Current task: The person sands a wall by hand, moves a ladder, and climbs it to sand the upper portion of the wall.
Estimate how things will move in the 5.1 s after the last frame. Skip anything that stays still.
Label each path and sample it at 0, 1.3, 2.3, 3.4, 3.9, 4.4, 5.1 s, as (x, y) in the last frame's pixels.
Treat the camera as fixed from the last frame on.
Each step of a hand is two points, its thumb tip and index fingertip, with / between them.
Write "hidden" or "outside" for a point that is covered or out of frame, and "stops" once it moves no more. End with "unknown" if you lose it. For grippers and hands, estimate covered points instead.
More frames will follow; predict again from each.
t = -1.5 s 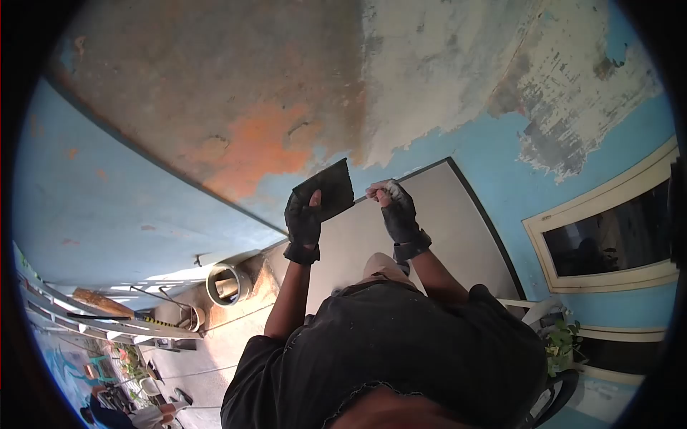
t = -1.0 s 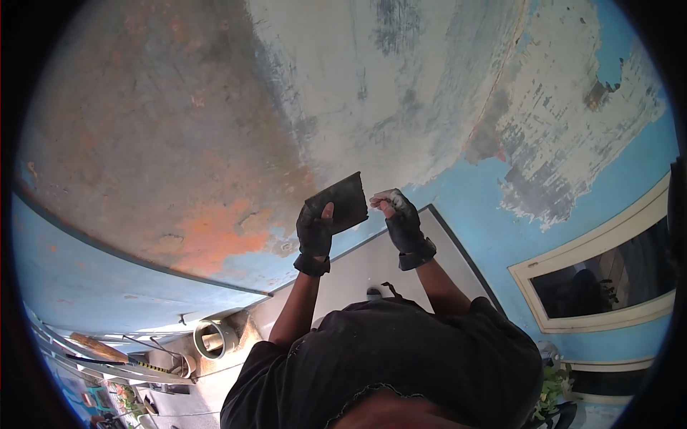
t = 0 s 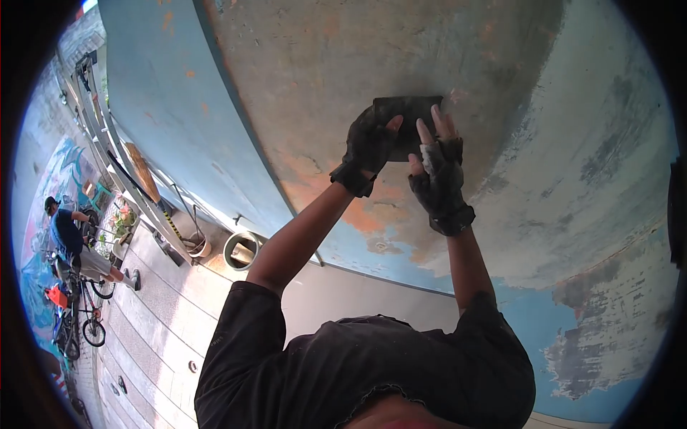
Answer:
dark sandpaper sheet: (409, 127) (253, 193) (331, 105) (331, 116) (285, 112) (286, 113) (292, 106)
left hand: (399, 121)/(396, 116) (241, 195)/(242, 189) (334, 125)/(317, 92) (339, 139)/(320, 107) (296, 121)/(277, 101) (295, 121)/(271, 102) (298, 130)/(281, 96)
right hand: (415, 159)/(417, 125) (269, 171)/(264, 163) (341, 109)/(352, 96) (332, 113)/(347, 93) (327, 119)/(341, 101) (314, 115)/(316, 94) (274, 118)/(283, 96)

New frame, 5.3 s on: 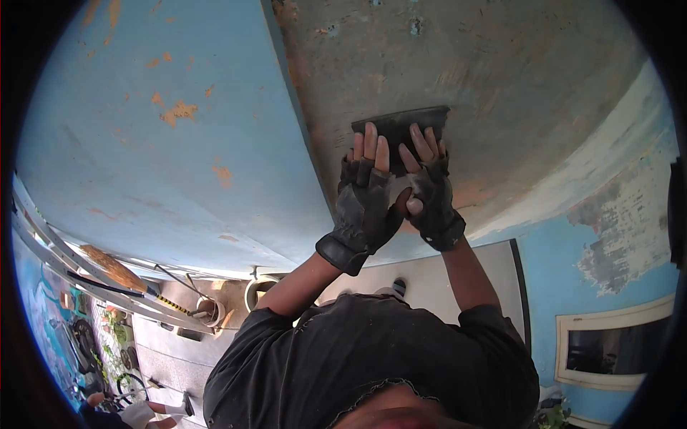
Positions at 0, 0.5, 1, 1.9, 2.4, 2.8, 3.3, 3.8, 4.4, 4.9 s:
dark sandpaper sheet: (399, 137) (392, 134) (385, 78) (397, 153) (408, 170) (422, 176) (449, 215) (370, 268) (195, 345) (149, 334)
left hand: (404, 188)/(381, 135) (331, 215)/(306, 175) (305, 215)/(297, 183) (366, 204)/(354, 168) (391, 197)/(384, 183) (395, 196)/(391, 190) (416, 231)/(404, 228) (303, 293)/(315, 303) (179, 371)/(178, 363) (146, 337)/(145, 326)
right hand: (404, 200)/(398, 146) (357, 163)/(381, 125) (343, 105)/(363, 61) (385, 183)/(401, 145) (409, 205)/(411, 160) (432, 221)/(436, 174) (470, 204)/(468, 175) (389, 259)/(391, 245) (197, 339)/(195, 328) (143, 326)/(141, 315)

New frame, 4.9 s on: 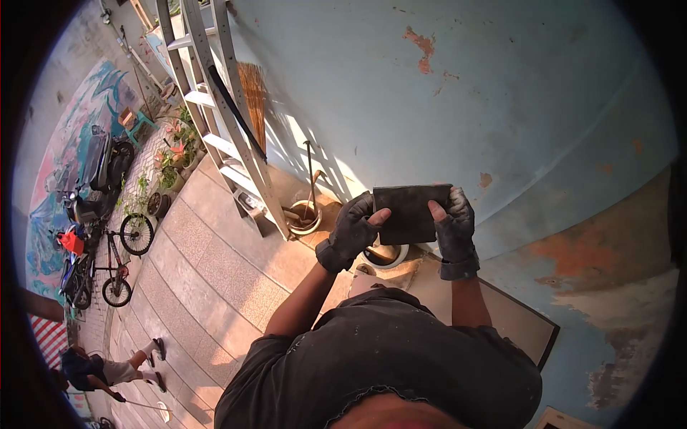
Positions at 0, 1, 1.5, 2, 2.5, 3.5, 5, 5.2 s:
dark sandpaper sheet: (411, 213) (200, 112) (202, 101) (186, 114) (166, 138) (126, 205) (261, 397) (277, 394)
aluminium stepladder: (217, 113) (217, 113) (172, 77) (162, 80) (156, 104) (87, 177) (260, 424) (297, 420)
left hand: (389, 212)/(393, 199) (185, 112)/(195, 109) (188, 103)/(201, 100) (174, 114)/(183, 112) (161, 147)/(165, 145) (111, 206)/(123, 197) (212, 364)/(238, 351) (229, 365)/(253, 349)
right hand: (432, 200)/(433, 187) (233, 43)/(246, 40) (226, 45)/(235, 36) (189, 66)/(198, 59) (157, 96)/(165, 81) (77, 221)/(76, 198) unknown

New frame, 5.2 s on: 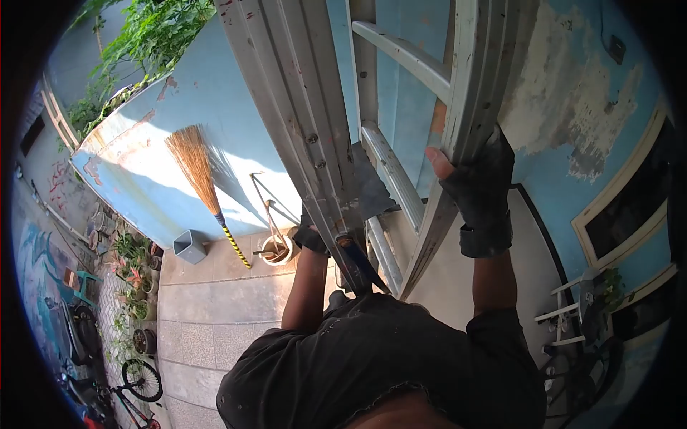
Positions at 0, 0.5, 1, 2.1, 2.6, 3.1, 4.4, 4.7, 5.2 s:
dark sandpaper sheet: (369, 187) (435, 176) (500, 158) (518, 148) (524, 140) (527, 141) (510, 141) (520, 141) (537, 143)
aluminium stepladder: (381, 118) (456, 109) (522, 111) (540, 86) (533, 82) (534, 77) (544, 108) (549, 96) (559, 95)
left hand: (327, 175)/(332, 174) (395, 171)/(398, 170) (464, 150)/(469, 147) (501, 141)/(504, 142) (516, 135)/(514, 135) (520, 135)/(516, 135) (508, 135)/(502, 137) (514, 135)/(511, 137) (531, 135)/(531, 137)
right hand: (430, 154)/(456, 121) (498, 124)/(507, 107) (552, 122)/(553, 110) (564, 120)/(566, 114) (548, 124)/(539, 124) (530, 142)/(524, 142) (559, 130)/(555, 131) (566, 130)/(564, 132) (574, 135)/(572, 138)

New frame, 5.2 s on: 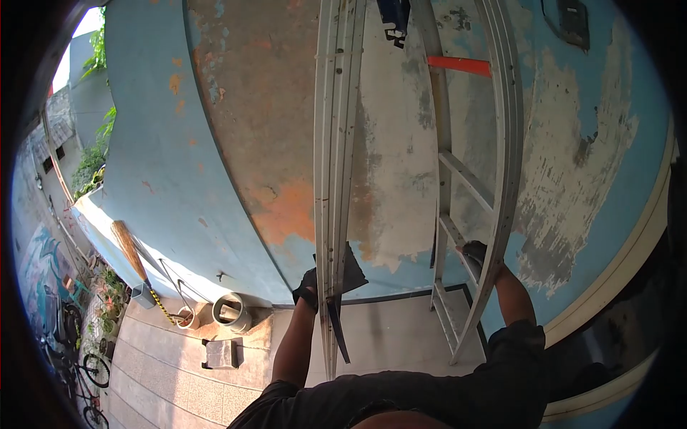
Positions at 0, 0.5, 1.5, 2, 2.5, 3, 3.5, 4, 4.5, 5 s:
dark sandpaper sheet: (347, 270) (347, 268) (344, 257) (351, 258) (302, 275) (309, 332) (409, 332) (445, 305) (452, 281) (449, 271)
aluminium stepladder: (408, 172) (409, 179) (408, 186) (404, 223) (413, 247) (413, 247) (413, 247) (413, 247) (413, 247) (432, 231)
black ladder brace bar: (339, 330) (339, 330) (339, 330) (339, 330) (337, 304) (362, 307) (393, 303) (458, 286) (481, 265) (470, 261)
left hand: (323, 262)/(332, 262) (323, 260)/(333, 264) (320, 264)/(329, 269) (330, 250)/(338, 255) (288, 269)/(289, 275) (288, 319)/(297, 312) (399, 322)/(398, 318) (431, 297)/(434, 293) (434, 274)/(437, 267) (435, 270)/(432, 262)
right hand: (473, 237)/(471, 242) (485, 246)/(481, 251) (491, 231)/(485, 236) (443, 287)/(446, 284) (337, 333)/(345, 327) (397, 332)/(402, 332) (435, 322)/(434, 319) (502, 286)/(502, 279) (529, 267)/(538, 254) (496, 281)/(499, 268)

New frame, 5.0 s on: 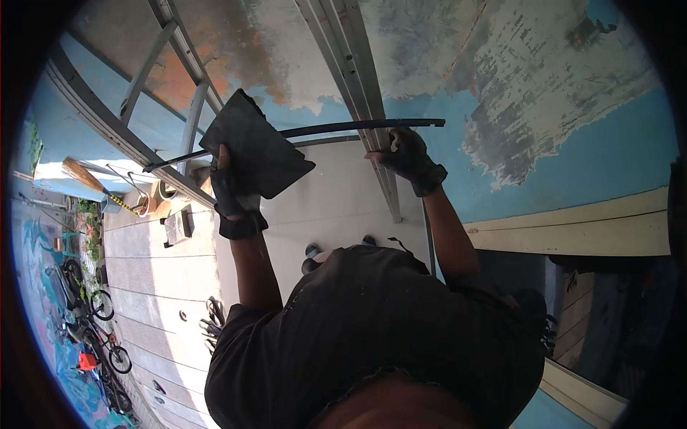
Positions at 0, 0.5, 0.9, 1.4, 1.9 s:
dark sandpaper sheet: (258, 145) (256, 140) (259, 146) (272, 167) (247, 203)
aluminium stepladder: (258, 86) (258, 89) (205, 32) stops
black ladder brace bar: (301, 131) (301, 131) (270, 139) (260, 164) (260, 164)
left hand: (218, 151)/(235, 133) (220, 153)/(232, 137) (227, 146)/(240, 130) (251, 162)/(255, 149) (239, 194)/(241, 184)
right hand: (369, 158)/(384, 138) (382, 153)/(382, 129) (386, 153)/(385, 132) outside unknown

